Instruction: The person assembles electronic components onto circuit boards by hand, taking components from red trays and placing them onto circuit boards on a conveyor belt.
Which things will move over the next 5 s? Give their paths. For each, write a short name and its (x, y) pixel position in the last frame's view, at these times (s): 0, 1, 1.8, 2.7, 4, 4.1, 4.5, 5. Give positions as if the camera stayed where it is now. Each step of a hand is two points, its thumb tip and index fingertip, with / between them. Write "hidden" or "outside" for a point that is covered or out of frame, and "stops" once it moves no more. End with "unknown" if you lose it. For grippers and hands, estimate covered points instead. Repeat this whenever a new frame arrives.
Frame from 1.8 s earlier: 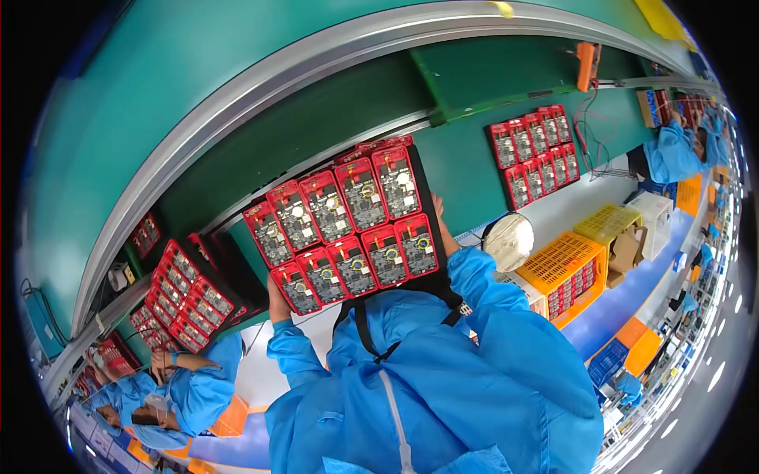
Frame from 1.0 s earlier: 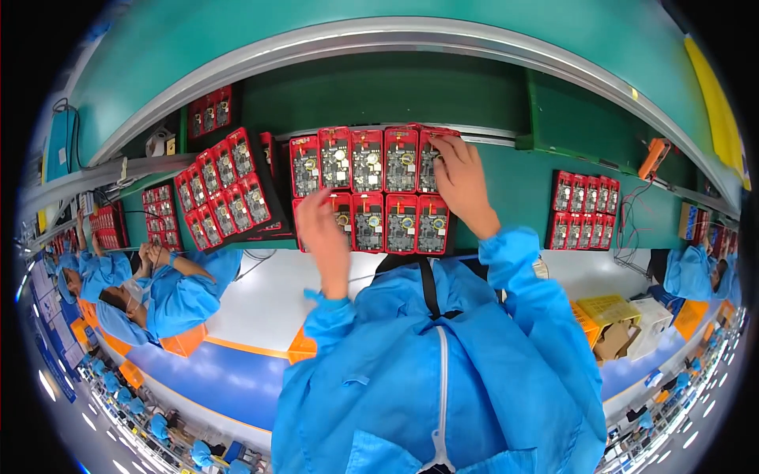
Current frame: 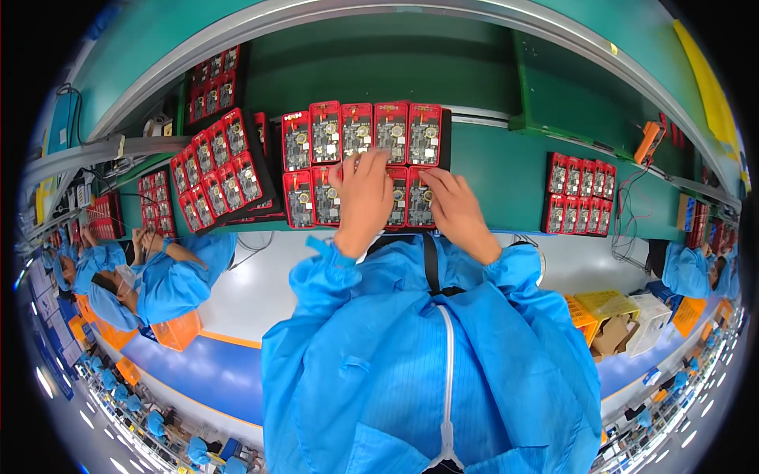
left hand: (385, 179)/(388, 153) (401, 207)/(396, 176) (416, 206)/(418, 175) (379, 196)/(373, 170) (357, 184)/(365, 178) (357, 186)/(365, 179) (357, 182)/(363, 171) (363, 182)/(364, 180)
right hand: (438, 201)/(426, 176) (441, 209)/(429, 174) (442, 211)/(434, 175) (407, 135)/(399, 114) (376, 142)/(359, 119) (378, 143)/(359, 121) (379, 143)/(356, 123) (385, 140)/(361, 122)

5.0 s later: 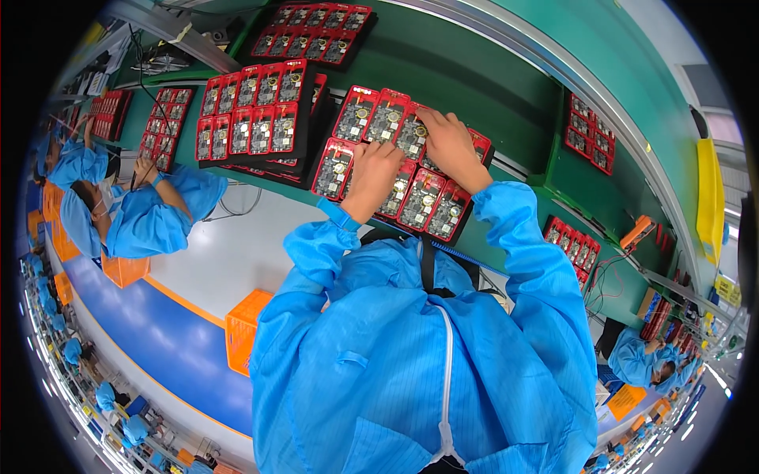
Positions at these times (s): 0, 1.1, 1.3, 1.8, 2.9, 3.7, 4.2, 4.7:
left hand: (398, 164)/(399, 162) (396, 164)/(400, 162) (395, 163)/(394, 159) (366, 186)/(371, 165) (357, 181)/(356, 154) (348, 183)/(344, 155) stops
right hand: (433, 136)/(419, 112) (434, 135)/(424, 113) (431, 159)/(420, 143) (416, 188)/(401, 166) (420, 190)/(403, 168) (417, 181)/(404, 161) (374, 116)/(366, 97) (371, 118)/(363, 100)

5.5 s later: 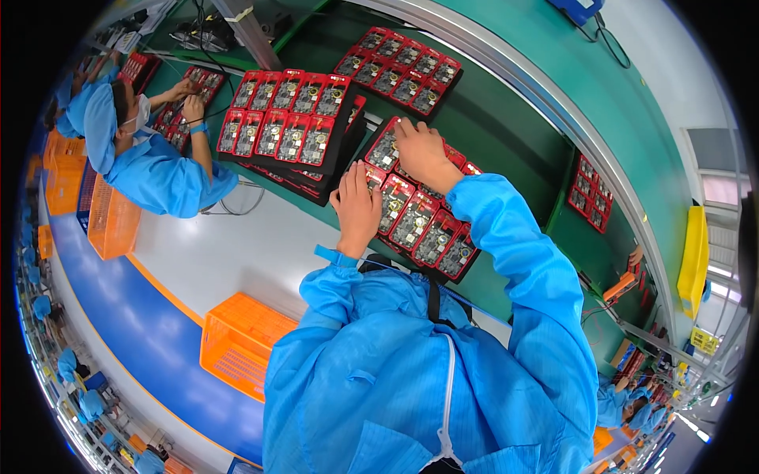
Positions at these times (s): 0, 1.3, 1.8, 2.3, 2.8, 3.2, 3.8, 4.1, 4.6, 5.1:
right hand: (406, 153)/(402, 128) (416, 152)/(413, 127) (416, 145)/(410, 123) (405, 141)/(397, 118) (411, 132)/(399, 119) (409, 138)/(406, 122) (413, 123)/(409, 120) (405, 121)/(407, 116) stops

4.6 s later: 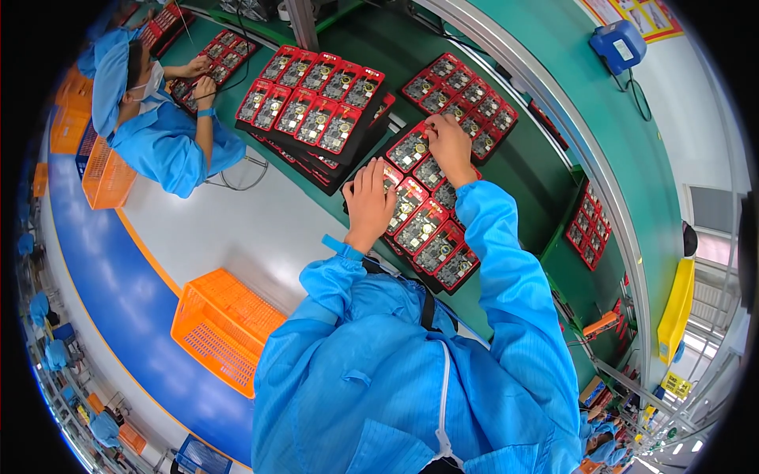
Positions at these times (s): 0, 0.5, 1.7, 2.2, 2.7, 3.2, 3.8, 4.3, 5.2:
black tray of red circuit board housings: (432, 201) (432, 201) (432, 201) (432, 201) (436, 205) (432, 206) (426, 209) (473, 294) (464, 275)
right hand: (428, 131)/(430, 126) (430, 130)/(431, 127) (429, 129)/(434, 126) (432, 127)/(437, 122) (471, 264)/(485, 261) (464, 273)/(487, 264) (461, 261)/(466, 257) (495, 342)/(500, 336) (477, 308)/(481, 301)

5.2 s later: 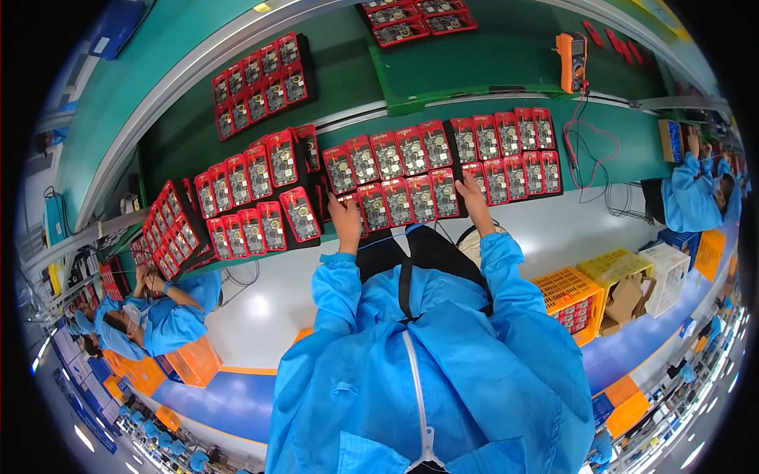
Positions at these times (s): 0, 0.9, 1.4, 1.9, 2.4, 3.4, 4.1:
black tray of red circuit board housings: (257, 200) (257, 200) (257, 200) (257, 200) (257, 200) (261, 199) (396, 183)
red housing with circuit board: (282, 159) (282, 159) (282, 159) (282, 159) (282, 159) (286, 149) (442, 128)
left hand: (350, 199)/(329, 190) (352, 211)/(330, 199) (359, 226)/(341, 216) (364, 235)/(343, 226) (248, 288)/(247, 278) (222, 233)/(226, 227) (338, 221)/(336, 216)
right hand: (456, 181)/(454, 170) (458, 183)/(463, 163) (457, 193)/(465, 174) (375, 151)/(365, 132) (350, 173)/(343, 163) (336, 174)/(337, 171) (481, 159)/(478, 154)

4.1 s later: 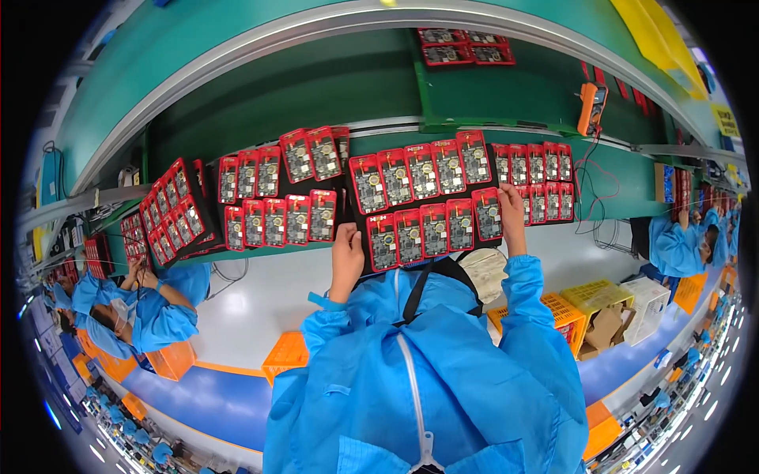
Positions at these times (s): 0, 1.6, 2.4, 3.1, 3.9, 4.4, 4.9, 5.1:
left hand: (358, 232)/(355, 226) (407, 249)/(391, 213) (378, 250)/(374, 246) (368, 245)/(382, 244) (360, 244)/(373, 246) (355, 244)/(353, 242) (357, 235)/(340, 224) (349, 235)/(336, 223)
right hand: (499, 189)/(495, 183) (458, 237)/(482, 196) (438, 151)/(442, 140) (477, 170)/(484, 159) (476, 197)/(473, 180) (472, 203)/(468, 184) (474, 182)/(471, 180) (472, 182)/(469, 178)

